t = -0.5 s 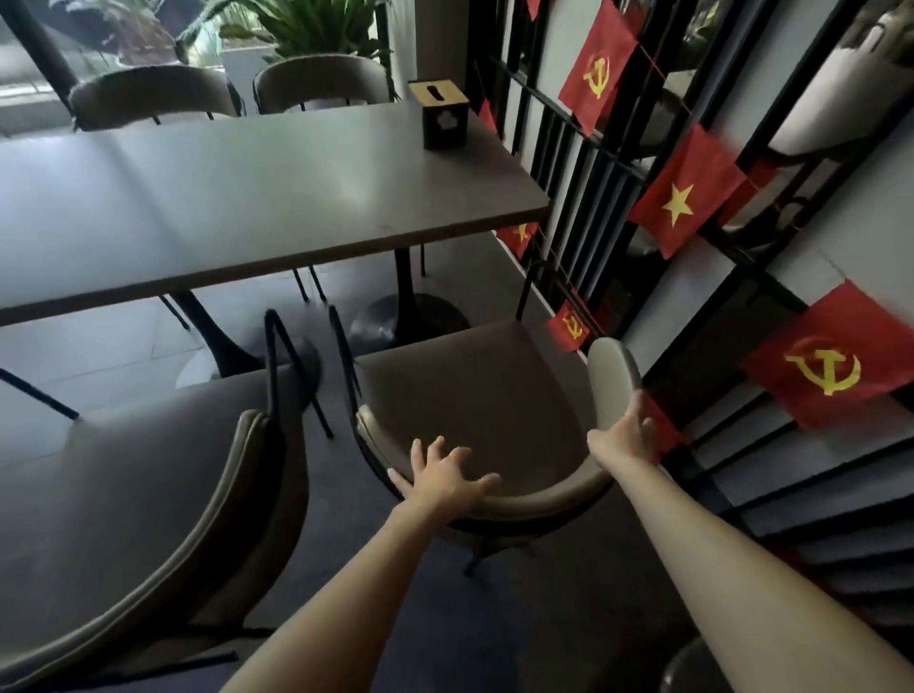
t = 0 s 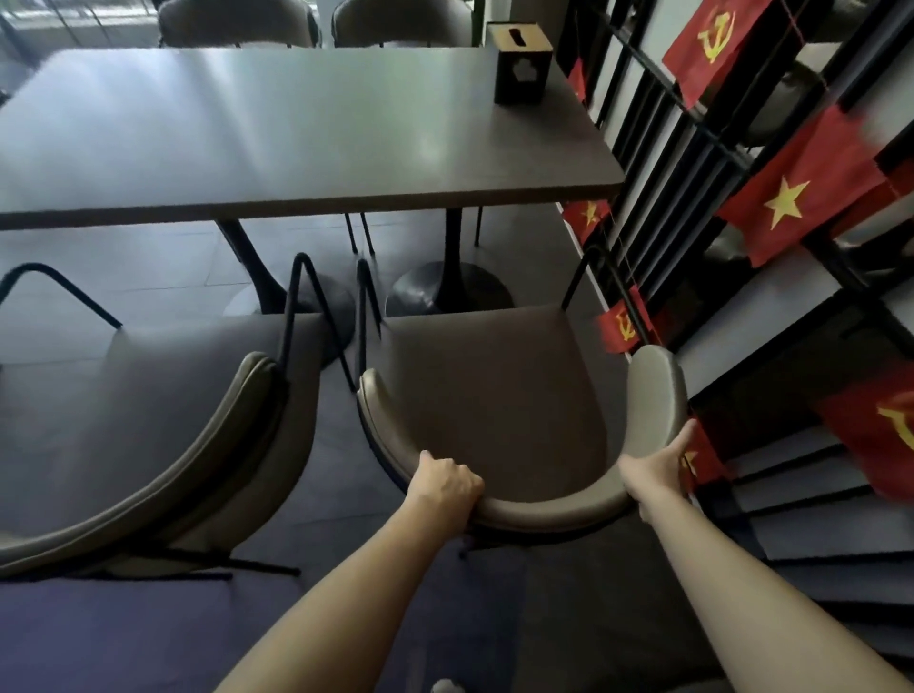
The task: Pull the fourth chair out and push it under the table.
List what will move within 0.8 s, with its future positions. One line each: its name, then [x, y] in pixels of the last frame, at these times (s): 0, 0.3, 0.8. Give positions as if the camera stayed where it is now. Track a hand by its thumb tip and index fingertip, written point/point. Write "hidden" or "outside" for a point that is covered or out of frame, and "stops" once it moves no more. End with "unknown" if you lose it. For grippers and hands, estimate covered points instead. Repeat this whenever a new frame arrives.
gray padded chair with black metal frame: [500, 414] [496, 415] [466, 404]
left hand: [465, 508]/[468, 488] [450, 507]/[455, 484] [424, 497]/[426, 472]
right hand: [630, 464]/[699, 425] [621, 469]/[692, 426] [585, 450]/[652, 408]

